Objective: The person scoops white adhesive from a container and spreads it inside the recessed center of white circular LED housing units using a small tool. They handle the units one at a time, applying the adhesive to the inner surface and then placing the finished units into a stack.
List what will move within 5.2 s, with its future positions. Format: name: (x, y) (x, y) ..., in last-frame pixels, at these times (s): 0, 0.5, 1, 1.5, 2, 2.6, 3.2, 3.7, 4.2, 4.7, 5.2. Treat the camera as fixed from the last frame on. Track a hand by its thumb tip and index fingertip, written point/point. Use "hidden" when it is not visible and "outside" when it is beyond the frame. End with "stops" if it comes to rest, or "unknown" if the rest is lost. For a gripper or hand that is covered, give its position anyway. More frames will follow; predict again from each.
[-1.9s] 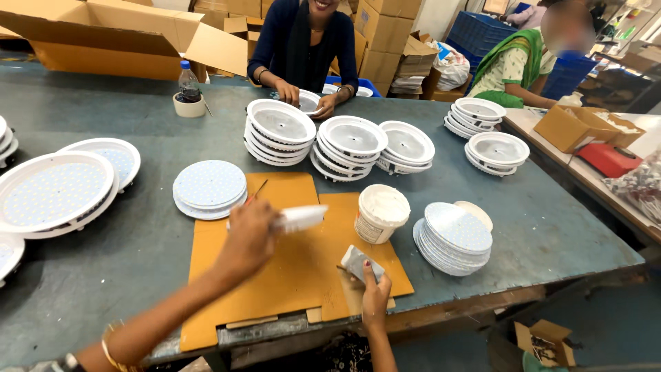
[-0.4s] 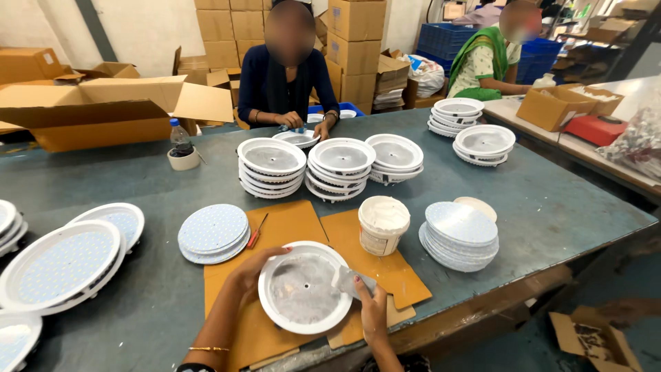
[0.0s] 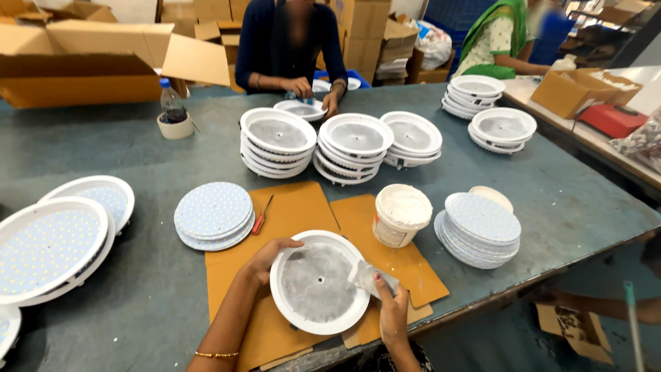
flat metal scraper: (372, 279) (410, 194) (398, 203) (394, 200) (395, 194) (406, 189) (403, 202) (401, 203) (404, 201) (367, 218) (332, 277)
right hand: (378, 277)/(370, 276) (411, 195)/(410, 191) (399, 208)/(391, 204) (391, 207)/(389, 193) (389, 197)/(399, 184) (403, 193)/(413, 181) (403, 206)/(403, 193) (401, 209)/(394, 200) (406, 202)/(400, 194) (376, 229)/(370, 213) (345, 305)/(329, 283)

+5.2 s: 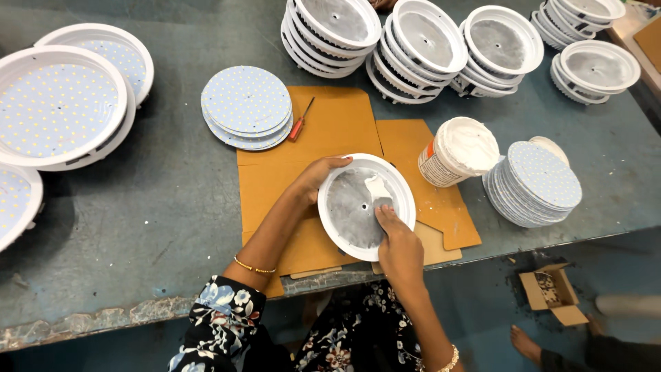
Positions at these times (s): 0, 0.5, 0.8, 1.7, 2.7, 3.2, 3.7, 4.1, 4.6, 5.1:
white round LED housing: (366, 207) (364, 206) (363, 205) (398, 230) (397, 221) (403, 222) (416, 229) (397, 233) stops
flat metal scraper: (382, 204) (388, 215) (388, 215) (409, 194) (394, 254) (414, 218) (404, 267) (411, 214) (420, 216) (415, 224)
left hand: (350, 161)/(361, 165) (349, 159)/(360, 167) (346, 159)/(357, 168) (387, 194)/(389, 177) (387, 179)/(394, 168) (395, 184)/(397, 166) (403, 218)/(398, 190) (379, 210)/(375, 186) (372, 211)/(370, 188) (375, 218)/(369, 192)
right hand: (391, 234)/(378, 210) (382, 241)/(384, 218) (379, 242)/(383, 217) (413, 193)/(413, 194) (411, 270)/(390, 257) (419, 227)/(413, 210) (402, 270)/(399, 256) (418, 220)/(407, 200) (421, 224)/(415, 201) (414, 227)/(412, 213)

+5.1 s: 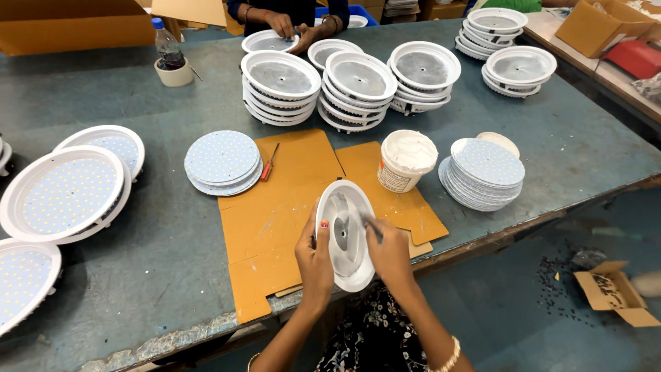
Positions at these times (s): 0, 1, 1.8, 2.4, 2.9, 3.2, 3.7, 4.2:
white round LED housing: (346, 235) (349, 229) (349, 228) (349, 229) (350, 230) (349, 234) (330, 218) (326, 228)
flat metal scraper: (370, 225) (352, 224) (352, 270) (363, 264) (356, 266) (341, 231) (369, 222) (399, 145)
left hand: (325, 223)/(320, 204) (323, 214)/(323, 197) (323, 214)/(321, 197) (323, 221)/(319, 203) (321, 232)/(317, 211) (317, 227)/(314, 209) (289, 197)/(295, 190) (252, 171)/(229, 159)
right hand: (369, 227)/(366, 216) (356, 223)/(344, 208) (358, 271)/(348, 254) (371, 270)/(360, 251) (355, 268)/(350, 257) (345, 235)/(335, 218) (379, 234)/(363, 217) (407, 144)/(399, 139)

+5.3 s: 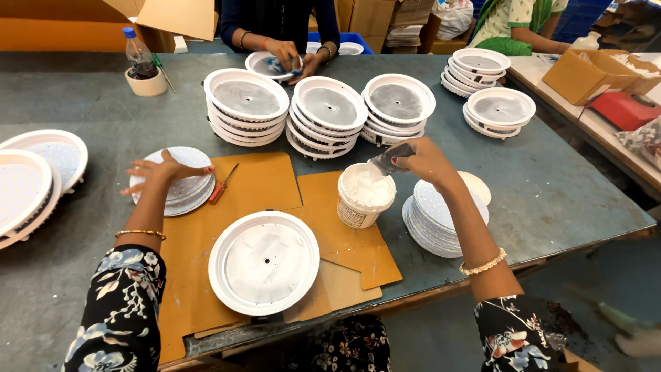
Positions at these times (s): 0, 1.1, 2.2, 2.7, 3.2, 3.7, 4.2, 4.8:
flat metal scraper: (390, 159) (282, 209) outside (237, 270) (235, 265) (245, 326) (258, 257) (293, 279)
round flat LED board: (171, 174) (150, 363) outside outside (137, 353) (140, 320) (98, 332) (157, 298)
left hand: (211, 171)/(161, 149) (143, 318)/(217, 251) outside/(208, 308) (147, 346)/(217, 286) (198, 298)/(241, 262) (185, 262)/(247, 241) (169, 257)/(239, 241) (192, 250)/(248, 232)
right hand: (395, 161)/(388, 155) (290, 210)/(279, 198) outside (238, 273)/(235, 254) (227, 275)/(219, 259) (254, 319)/(224, 310) (261, 258)/(242, 245) (291, 284)/(279, 269)

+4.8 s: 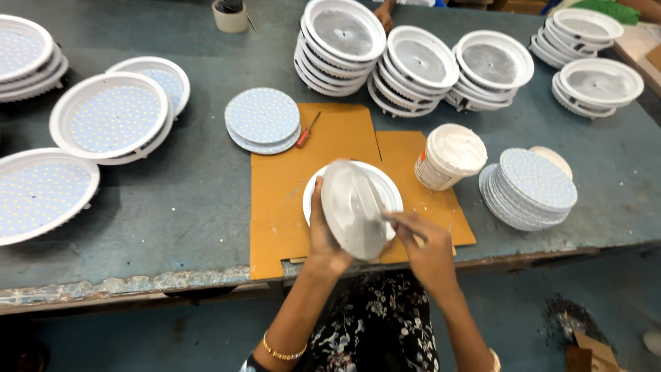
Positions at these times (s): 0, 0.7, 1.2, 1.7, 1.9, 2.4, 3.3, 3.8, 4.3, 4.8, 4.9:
flat metal scraper: (399, 224) (383, 229) (377, 202) (374, 185) (371, 199) (368, 240) (401, 172) (406, 197) (403, 228) (389, 225) (418, 209)
round flat LED board: (353, 209) (363, 192) (354, 187) (354, 186) (353, 189) (358, 202) (370, 194) (382, 208) (371, 203) (327, 182) (320, 172)
left hand: (315, 185)/(357, 177) (361, 208)/(358, 158) (337, 191)/(353, 166) (336, 182)/(361, 172) (330, 177)/(358, 175) (317, 171)/(356, 166) (335, 176)/(372, 166) (350, 183)/(385, 179) (333, 177)/(375, 171) (287, 176)/(320, 157) (292, 173)/(319, 151)
right hand: (395, 229)/(385, 213) (376, 226)/(378, 227) (372, 207)/(372, 196) (369, 188)/(368, 176) (365, 201)/(359, 184) (384, 246)/(364, 226) (396, 178)/(392, 165) (404, 198)/(395, 183) (400, 232)/(388, 210) (397, 243)/(388, 220) (415, 215)/(413, 203)

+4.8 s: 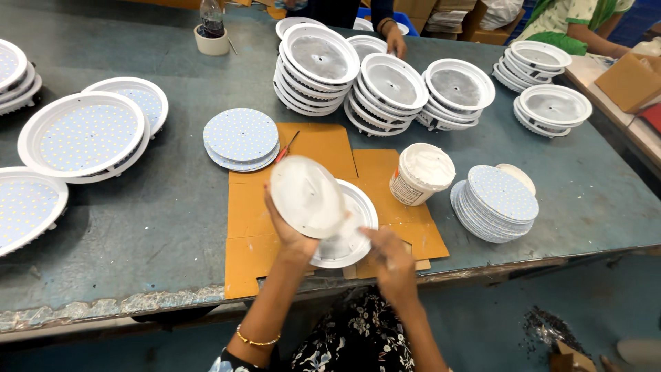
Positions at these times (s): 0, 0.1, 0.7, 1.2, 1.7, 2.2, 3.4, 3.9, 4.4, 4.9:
white round LED housing: (337, 224) (337, 224) (337, 224) (339, 225) (233, 206) outside outside hidden hidden hidden
flat metal scraper: (367, 238) (395, 221) (402, 220) (400, 220) (404, 221) (401, 220) (403, 231) (405, 221) stops
round flat LED board: (307, 196) (299, 187) (331, 226) (328, 225) (235, 200) outside outside hidden hidden hidden
left hand: (267, 191)/(300, 172) (272, 188)/(299, 167) (348, 247)/(348, 223) (299, 228)/(285, 214) (191, 226)/(185, 208) outside outside unknown
right hand: (375, 255)/(366, 232) (392, 227)/(391, 215) (401, 220)/(403, 213) (401, 222)/(401, 215) (403, 221)/(405, 216) (401, 223)/(402, 216) (401, 233)/(404, 227) (403, 223)/(405, 217) stops

